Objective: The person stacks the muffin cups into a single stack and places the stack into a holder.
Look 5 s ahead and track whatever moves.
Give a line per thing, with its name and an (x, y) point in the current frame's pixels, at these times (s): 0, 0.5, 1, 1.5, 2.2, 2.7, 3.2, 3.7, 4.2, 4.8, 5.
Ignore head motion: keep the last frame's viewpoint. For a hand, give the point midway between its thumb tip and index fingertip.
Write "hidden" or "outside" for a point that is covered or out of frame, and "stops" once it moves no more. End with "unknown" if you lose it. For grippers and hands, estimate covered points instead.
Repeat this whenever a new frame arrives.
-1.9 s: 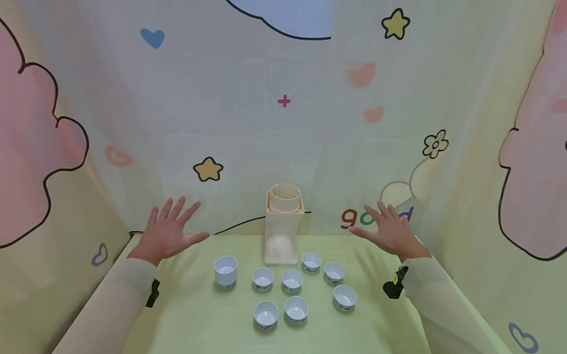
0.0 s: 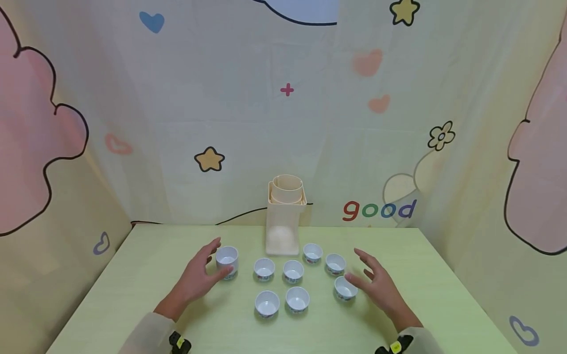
white patterned muffin cup: (346, 288) (346, 288) (346, 288) (346, 288) (345, 288) (346, 288) (346, 288) (346, 288) (346, 288) (339, 284) (335, 280)
right hand: (348, 255) (346, 268) (342, 274) (341, 277) (342, 277) (342, 277) (343, 277) (344, 277) (344, 277) (337, 274) (334, 272)

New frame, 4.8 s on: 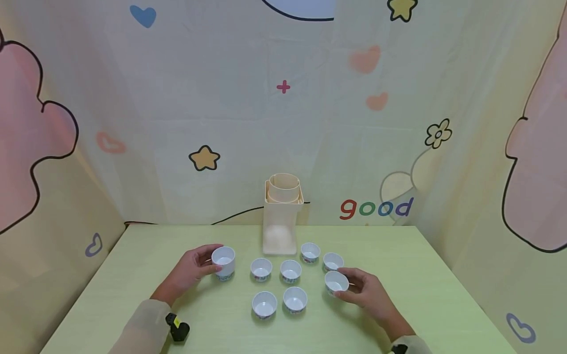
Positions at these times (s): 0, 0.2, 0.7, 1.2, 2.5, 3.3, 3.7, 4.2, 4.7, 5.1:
white patterned muffin cup: (337, 283) (333, 280) (319, 271) (302, 264) (256, 250) (240, 246) (233, 245) (227, 245) (223, 248) (223, 251)
right hand: (335, 274) (332, 271) (319, 263) (303, 256) (262, 244) (247, 240) (242, 238) (235, 239) (232, 240) (232, 244)

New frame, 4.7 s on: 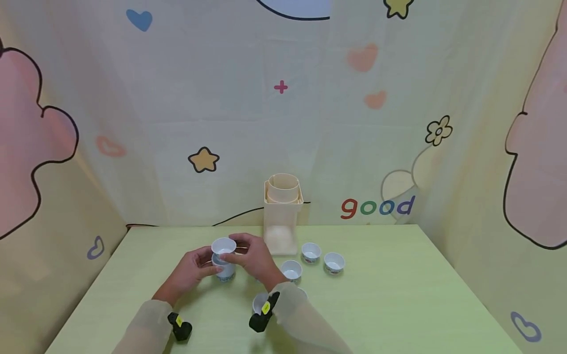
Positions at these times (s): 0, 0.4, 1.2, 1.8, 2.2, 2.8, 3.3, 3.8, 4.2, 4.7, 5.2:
right hand: (232, 241) (232, 245) (232, 247) (233, 249) (233, 249) (233, 251) (236, 249) (249, 244) (261, 244) (278, 249) (292, 259)

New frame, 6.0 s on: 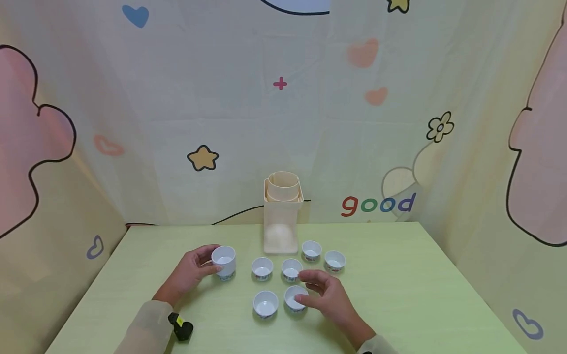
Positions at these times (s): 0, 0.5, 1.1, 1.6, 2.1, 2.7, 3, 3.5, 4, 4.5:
white patterned muffin cup: (296, 299) (296, 299) (297, 298) (297, 298) (297, 297) (296, 296) (298, 293) (298, 288) (295, 282) (292, 276)
right hand: (299, 277) (297, 286) (295, 288) (295, 289) (295, 288) (295, 287) (296, 285) (295, 280) (293, 274) (289, 269)

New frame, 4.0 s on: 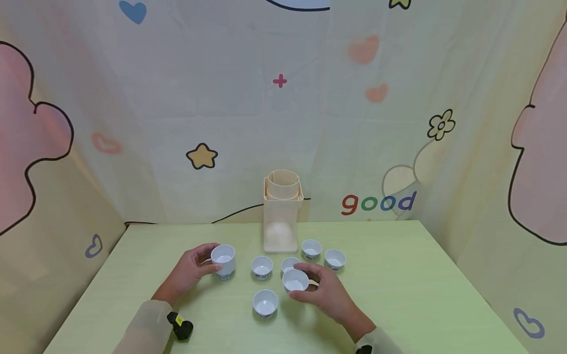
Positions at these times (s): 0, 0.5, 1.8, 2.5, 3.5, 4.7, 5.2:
white patterned muffin cup: (295, 282) (291, 276) (265, 263) (250, 256) (233, 246) (222, 248) (223, 251)
right hand: (293, 274) (289, 268) (268, 256) (253, 248) (238, 239) (229, 240) (229, 242)

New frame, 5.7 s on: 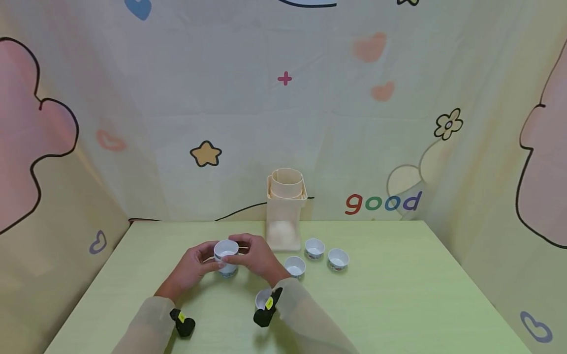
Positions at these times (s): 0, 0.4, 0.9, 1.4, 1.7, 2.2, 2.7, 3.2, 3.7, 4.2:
right hand: (233, 243) (233, 245) (234, 246) (234, 246) (236, 246) (250, 242) (269, 240) (292, 242) (315, 244) (331, 241)

